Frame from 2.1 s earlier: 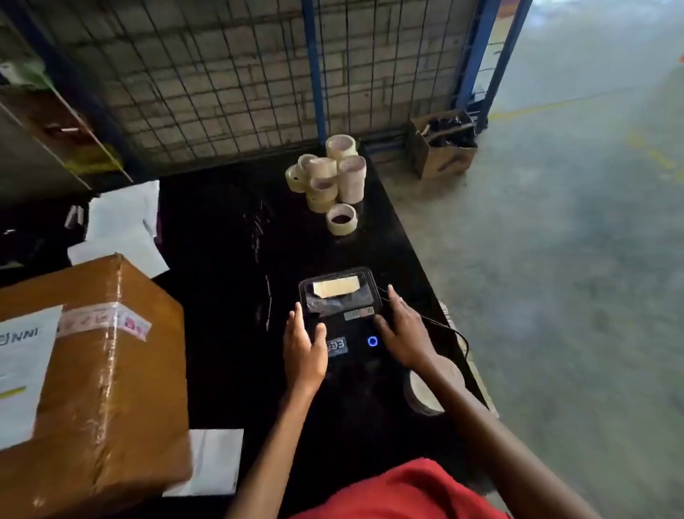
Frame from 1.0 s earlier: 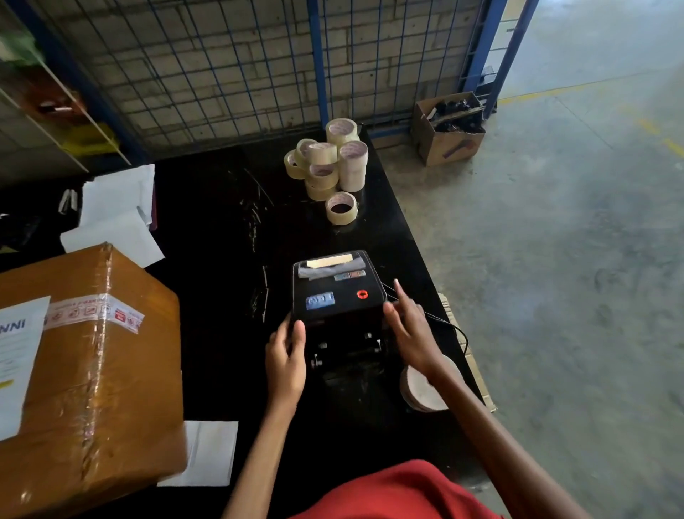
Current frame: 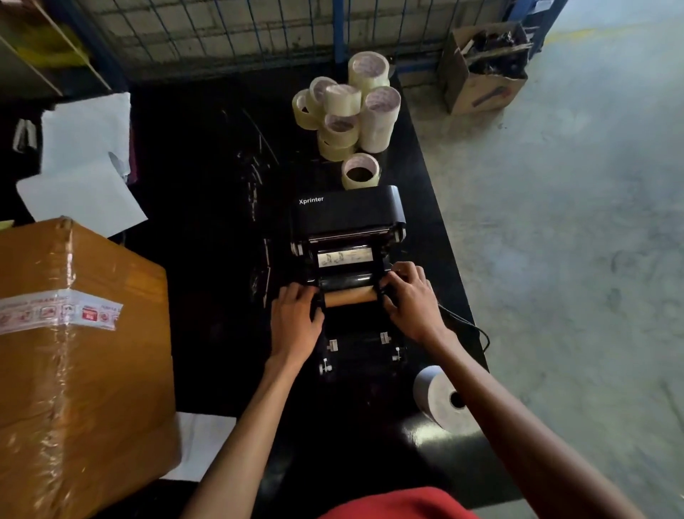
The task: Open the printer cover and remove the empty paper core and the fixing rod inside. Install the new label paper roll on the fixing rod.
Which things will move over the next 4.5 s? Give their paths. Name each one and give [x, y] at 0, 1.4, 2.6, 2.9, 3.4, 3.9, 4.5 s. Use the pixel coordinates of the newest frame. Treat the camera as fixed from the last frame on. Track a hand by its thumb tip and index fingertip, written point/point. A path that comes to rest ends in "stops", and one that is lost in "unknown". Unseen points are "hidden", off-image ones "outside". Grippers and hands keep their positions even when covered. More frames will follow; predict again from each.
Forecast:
empty brown cardboard core: [351, 296] [406, 483] [359, 439] [373, 443] [353, 457] stops
black fixing rod: [378, 293] [419, 458] [420, 449] [414, 443] stops
white label paper roll: [446, 398] [446, 398] [446, 398] [446, 398] [453, 399] [474, 413] [419, 411]
small orange sticker strip: hidden hidden hidden hidden hidden [492, 434] [441, 449]
left hand: [319, 308]/[313, 292] [315, 439]/[286, 420] [352, 435]/[351, 417] [377, 429]/[377, 411] [427, 395]/[429, 384] [468, 416]/[433, 371] [410, 417]/[386, 381]
right hand: [386, 300]/[382, 282] [448, 472]/[444, 471] [450, 461]/[446, 458] [467, 457]/[484, 436] [443, 430]/[454, 399] [475, 451]/[492, 417] [435, 450]/[439, 409]

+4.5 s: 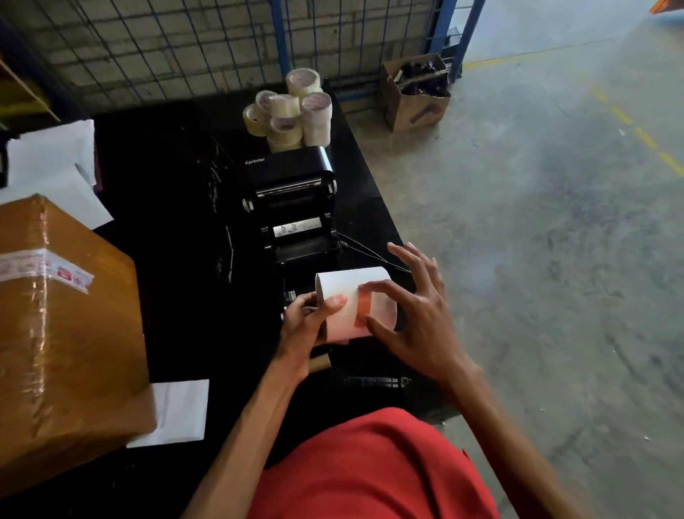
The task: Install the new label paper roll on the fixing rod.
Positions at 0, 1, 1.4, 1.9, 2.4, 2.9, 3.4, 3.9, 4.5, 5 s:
black fixing rod: [376, 382] [376, 382] [376, 382] [373, 384] [395, 305] [382, 300] [377, 316] [361, 301] [340, 283] [345, 301]
white label paper roll: [355, 304] [301, 285] [299, 289] [322, 302] [320, 308] [325, 309] [340, 316] [349, 317] [370, 292] [376, 308]
small orange sticker strip: [363, 307] [371, 346] stops
left hand: [344, 300]/[332, 297] [287, 285]/[286, 282] [285, 288]/[286, 285] [309, 301]/[312, 296] [306, 305]/[311, 299] [312, 310]/[318, 302] [326, 314]/[328, 307] [336, 307]/[325, 306] [262, 349]/[263, 346] [273, 390]/[259, 384]
right hand: [363, 316]/[365, 288] [373, 343]/[376, 331] [380, 351]/[381, 336] [404, 385]/[401, 380] [433, 321]/[428, 316] [417, 303]/[413, 297] [379, 314]/[376, 311] [377, 308]/[361, 315] [383, 294]/[371, 285] [392, 308]/[380, 297]

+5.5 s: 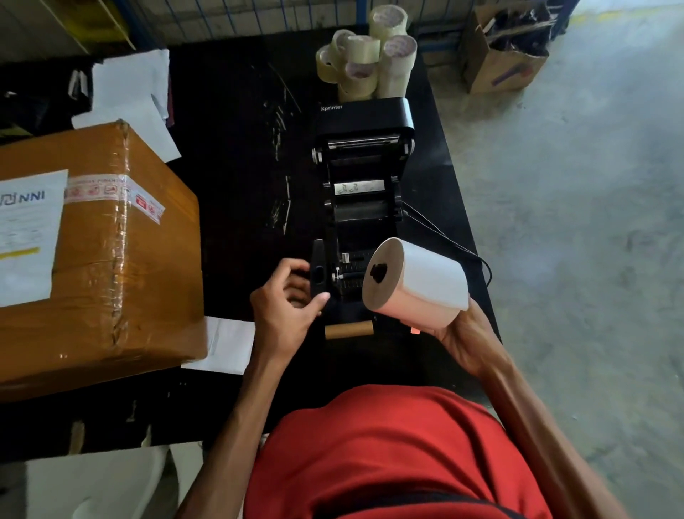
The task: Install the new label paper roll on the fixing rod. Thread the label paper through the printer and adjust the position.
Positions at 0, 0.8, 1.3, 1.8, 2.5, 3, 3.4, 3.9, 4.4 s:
black plastic roll guide plate: [318, 268] [365, 278] [378, 265] [387, 241] [351, 265] [343, 208] hidden hidden hidden
white label paper roll: [416, 284] [406, 284] [419, 275] [431, 250] [397, 270] [377, 209] [366, 211] [364, 216] [363, 217]
left hand: [327, 296]/[310, 271] [358, 286]/[359, 262] [375, 278]/[374, 251] [376, 254]/[372, 240] [347, 272]/[347, 270] [335, 216]/[335, 208] [329, 218]/[327, 210] [327, 221]/[327, 213] [325, 222]/[328, 227]
right hand: [440, 287]/[422, 276] [445, 276]/[417, 275] [448, 272]/[423, 264] [464, 257]/[432, 242] [437, 270]/[442, 264] [410, 209]/[409, 197] [397, 210]/[396, 200] [392, 219]/[393, 207] [391, 221]/[392, 210]

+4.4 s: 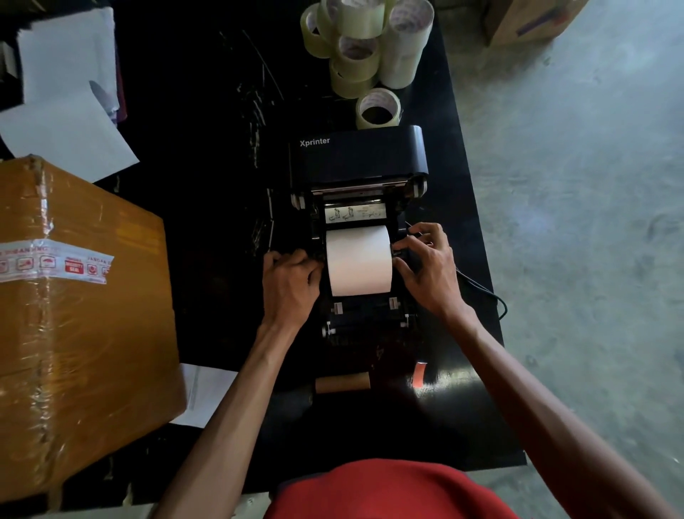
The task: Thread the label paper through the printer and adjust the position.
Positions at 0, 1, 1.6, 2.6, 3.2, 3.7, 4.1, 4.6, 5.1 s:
left hand: [313, 268]/[317, 272] [340, 296]/[336, 298] [338, 293]/[336, 297] [329, 290]/[331, 294] [332, 292]/[329, 297] [364, 335]/[355, 303] [364, 339]/[355, 305] [364, 342]/[360, 310] [361, 350]/[359, 304]
right hand: [393, 264]/[395, 251] [387, 289]/[390, 286] [391, 286]/[393, 288] [394, 284]/[392, 283] [389, 286]/[395, 285] [385, 296]/[396, 291] [385, 293]/[393, 290] [392, 324]/[386, 297] [388, 324]/[386, 301]

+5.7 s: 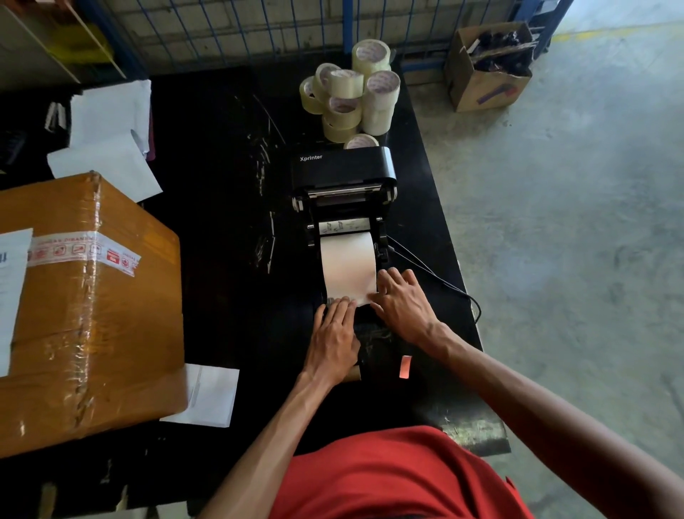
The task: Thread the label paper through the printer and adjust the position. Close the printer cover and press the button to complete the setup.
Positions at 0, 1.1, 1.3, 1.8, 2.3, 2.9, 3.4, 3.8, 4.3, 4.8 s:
black label printer cover: [344, 178] [344, 178] [344, 178] [344, 178] [344, 178] [344, 178] [344, 178] [344, 178] [342, 183] [352, 272]
white label paper roll: [348, 264] [349, 263] [349, 264] [350, 267] [352, 269] [350, 276] [352, 279] [360, 353] stops
left hand: [351, 336]/[352, 302] [354, 345]/[352, 310] [352, 343]/[357, 323] [346, 338]/[353, 333] [340, 357]/[324, 359] [342, 358]/[340, 371] [342, 367]/[333, 380] [318, 355]/[312, 366] [293, 177]/[294, 199] [322, 309]/[311, 321]
right hand: [375, 309]/[379, 304] [369, 320]/[373, 316] [373, 321]/[376, 326] [380, 326]/[380, 327] [389, 349]/[399, 343] [380, 354]/[389, 371] [381, 362]/[391, 375] [405, 326]/[414, 339] [388, 160]/[384, 213] [392, 300]/[395, 302]

